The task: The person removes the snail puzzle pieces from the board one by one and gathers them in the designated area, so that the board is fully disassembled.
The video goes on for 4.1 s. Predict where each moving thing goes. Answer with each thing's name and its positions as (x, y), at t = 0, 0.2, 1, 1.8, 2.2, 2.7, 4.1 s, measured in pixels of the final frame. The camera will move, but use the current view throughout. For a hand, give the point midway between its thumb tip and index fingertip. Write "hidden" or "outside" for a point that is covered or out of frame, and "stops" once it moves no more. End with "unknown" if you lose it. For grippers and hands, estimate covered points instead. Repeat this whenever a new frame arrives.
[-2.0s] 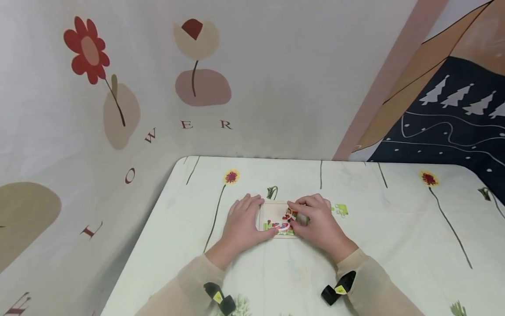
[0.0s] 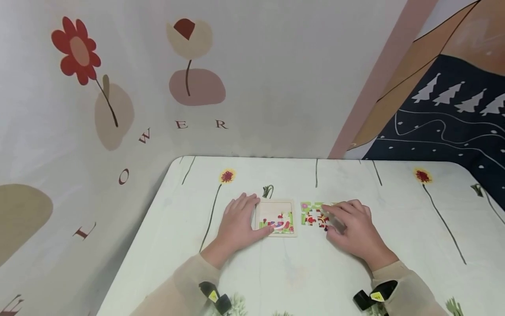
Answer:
right hand: (321, 217) (321, 207) (286, 211) (281, 218) (280, 219) (279, 219) (293, 216)

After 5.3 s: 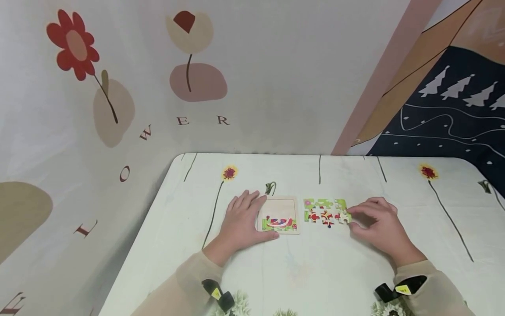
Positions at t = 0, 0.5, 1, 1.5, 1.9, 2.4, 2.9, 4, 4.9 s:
green corner puzzle piece: (267, 224) (267, 224) (267, 224) (267, 224) (267, 224) (267, 224) (273, 224) (269, 225) (280, 228)
right hand: (344, 219) (345, 218) (341, 215) (301, 224) (272, 227) (260, 222) (260, 223) (264, 222) (277, 229)

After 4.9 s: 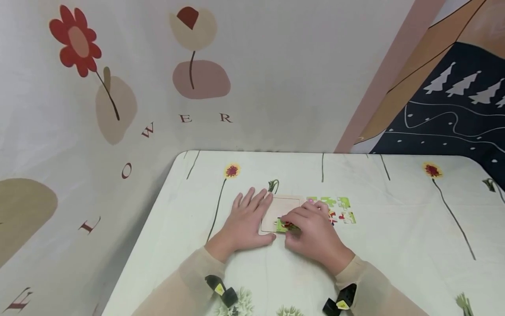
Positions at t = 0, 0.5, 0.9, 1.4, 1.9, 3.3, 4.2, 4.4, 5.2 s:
green corner puzzle piece: (282, 226) (310, 233) (317, 235) stops
striped snail puzzle piece: (282, 222) (282, 222) (282, 222) (282, 222) (282, 222) (280, 225) (329, 229) stops
right hand: (279, 227) (306, 237) (315, 238) (314, 236) (297, 227) (275, 226) (329, 228) stops

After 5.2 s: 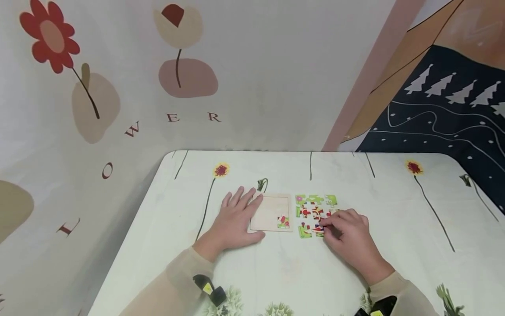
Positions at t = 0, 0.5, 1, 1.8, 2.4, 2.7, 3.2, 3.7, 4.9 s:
green and red corner puzzle piece: (283, 222) (283, 222) (283, 222) (284, 220) (285, 220) (285, 220) (281, 221) (285, 222) (344, 226)
right hand: (317, 228) (306, 224) (281, 226) (273, 220) (274, 220) (273, 219) (272, 220) (277, 223) (337, 228)

